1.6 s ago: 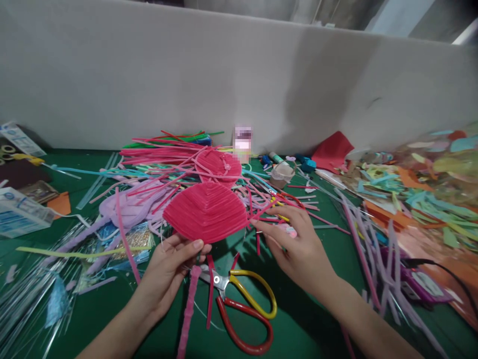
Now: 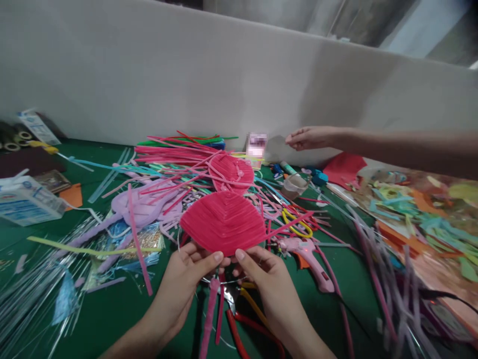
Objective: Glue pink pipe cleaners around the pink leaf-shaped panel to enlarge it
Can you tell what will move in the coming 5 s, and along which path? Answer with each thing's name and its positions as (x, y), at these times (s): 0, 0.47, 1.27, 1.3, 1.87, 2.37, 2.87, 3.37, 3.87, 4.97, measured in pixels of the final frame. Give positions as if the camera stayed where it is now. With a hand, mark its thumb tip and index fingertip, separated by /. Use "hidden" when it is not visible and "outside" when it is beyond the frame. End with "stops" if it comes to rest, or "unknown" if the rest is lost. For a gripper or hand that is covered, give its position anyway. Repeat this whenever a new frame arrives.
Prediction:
pink leaf-shaped panel on wire frame with handle: (223, 222) (210, 220) (161, 203) (157, 202) (164, 204) (181, 208) (217, 219) (225, 223) stops
finished pink pipe-cleaner fan: (231, 173) (231, 173) (231, 173) (231, 173) (244, 169) (349, 102) hidden hidden hidden hidden
left hand: (227, 252)/(222, 242) (215, 245)/(210, 238) (175, 224)/(172, 225) (171, 222)/(168, 225) (174, 225)/(171, 226) (189, 231)/(185, 228) (215, 252)/(210, 243) (223, 259)/(218, 250) (224, 255)/(218, 242) (223, 256)/(218, 245)
right hand: (236, 251)/(235, 260) (220, 246)/(227, 248) (234, 219)/(241, 230) (231, 220)/(239, 231) (250, 201)/(257, 214) (270, 202)/(279, 202) (254, 240)/(257, 246) (264, 242)/(265, 251) (242, 258)/(242, 262) (268, 245)/(264, 248)

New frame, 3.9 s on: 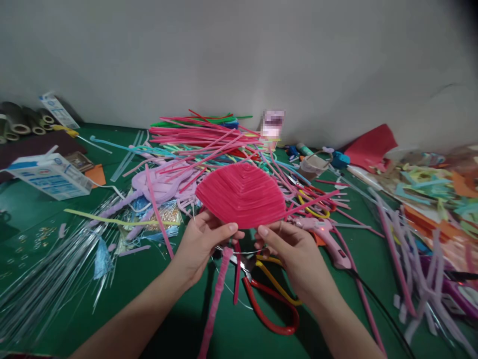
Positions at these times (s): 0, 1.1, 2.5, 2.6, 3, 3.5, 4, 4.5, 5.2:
pink leaf-shaped panel on wire frame with handle: (241, 195) (242, 196) (243, 196) (241, 195) (240, 196) (239, 197) (225, 181) (289, 190) (280, 219)
left hand: (241, 225)/(235, 214) (240, 226)/(234, 217) (246, 227)/(238, 217) (245, 225)/(236, 216) (243, 225)/(234, 215) (246, 226)/(236, 218) (215, 197)/(213, 209) (246, 284)/(255, 224) (244, 218)/(251, 227)
right hand: (260, 228)/(259, 233) (286, 217)/(282, 221) (257, 228)/(258, 237) (263, 231)/(267, 242) (275, 224)/(275, 225) (273, 223)/(275, 225) (293, 236)/(277, 223) (313, 194)/(256, 192) (273, 227)/(252, 221)

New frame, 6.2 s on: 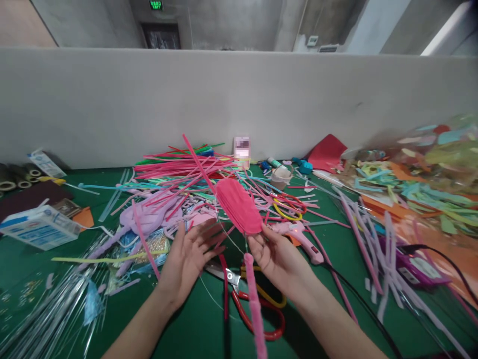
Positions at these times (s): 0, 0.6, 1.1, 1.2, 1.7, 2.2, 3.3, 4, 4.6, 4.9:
pink leaf-shaped panel on wire frame with handle: (239, 206) (228, 244) (193, 223) (195, 224) (187, 220) (184, 218) (207, 239) stops
scissors with red and yellow handles: (247, 294) (247, 294) (247, 294) (247, 294) (250, 291) (289, 274) (265, 250) (262, 255) (261, 259) (261, 260)
left hand: (186, 220)/(214, 220) (204, 240)/(210, 238) (194, 225)/(190, 214) (194, 225)/(189, 214) (186, 221)/(186, 215) (188, 227)/(182, 215) (205, 240)/(200, 227) (211, 245)/(206, 226) (212, 246)/(205, 225) (213, 246)/(207, 229)
right hand: (256, 224)/(256, 225) (200, 214)/(207, 216) (282, 184)/(283, 196) (280, 266)/(284, 274) (260, 306)/(243, 272) (304, 330)/(271, 275) (268, 252)/(248, 250) unknown

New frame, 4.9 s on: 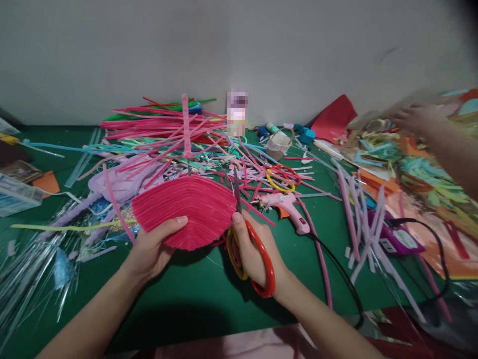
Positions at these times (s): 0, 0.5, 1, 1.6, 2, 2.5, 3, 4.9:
pink leaf-shaped panel on wire frame with handle: (184, 211) (171, 207) (180, 213) (192, 220) (197, 204) (191, 230) (202, 182) (204, 208)
scissors with red and yellow handles: (243, 231) (240, 252) (229, 256) (226, 253) stops
left hand: (188, 217)/(184, 199) (171, 213)/(170, 194) (171, 218)/(175, 207) (186, 220)/(187, 196) (193, 214)/(191, 194) (186, 205)/(186, 189) (136, 186)/(181, 187) (190, 202)/(191, 204)
right hand: (233, 213)/(233, 235) (218, 228)/(230, 222) (228, 232)/(220, 233) (238, 208)/(240, 222) (236, 213)/(236, 224) (275, 208)/(247, 227) (222, 253)/(223, 249) unknown

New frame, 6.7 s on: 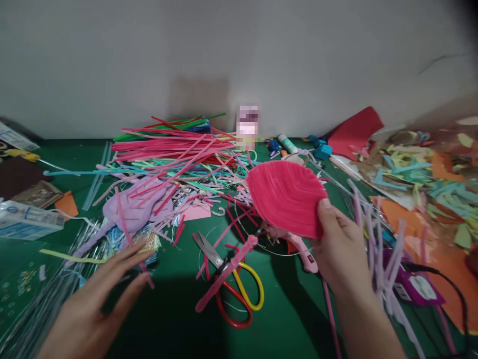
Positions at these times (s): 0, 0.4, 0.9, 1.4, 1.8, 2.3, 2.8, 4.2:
pink leaf-shaped panel on wire frame with handle: (288, 197) (264, 200) (217, 186) (213, 183) (222, 189) (227, 195) stops
pink hot glue gun: (298, 244) (298, 244) (290, 233) (300, 231) (318, 217) (278, 209) (271, 209) (259, 208)
right hand: (320, 199)/(303, 198) (294, 199)/(276, 195) (286, 239)/(299, 236) (296, 243)/(311, 242) (295, 227)/(311, 230) (261, 218)/(272, 234) (259, 217)/(267, 232) (251, 217)/(255, 228)

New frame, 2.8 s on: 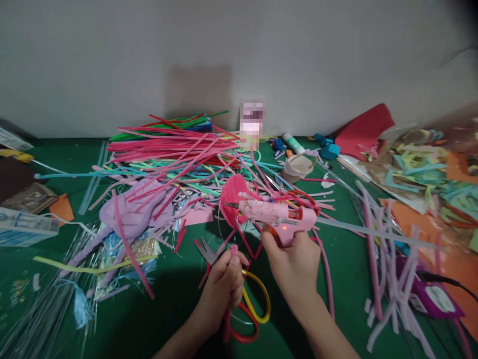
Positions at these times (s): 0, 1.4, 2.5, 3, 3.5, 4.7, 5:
pink leaf-shaped panel on wire frame with handle: (235, 199) (231, 199) (232, 199) (232, 198) (231, 200) (228, 198) (201, 196)
pink hot glue gun: (279, 216) (266, 214) (267, 218) (266, 219) (273, 221) (264, 220) (298, 220)
left hand: (239, 254)/(245, 266) (240, 252)/(245, 266) (239, 253)/(246, 264) (239, 252)/(245, 263) (239, 252)/(245, 266) (237, 251)/(242, 264) (218, 243)/(224, 253)
right hand: (267, 226)/(275, 242) (258, 226)/(263, 237) (261, 231)/(262, 244) (262, 232)/(263, 246) (262, 229)/(267, 247) (257, 229)/(264, 245) (276, 236)/(303, 242)

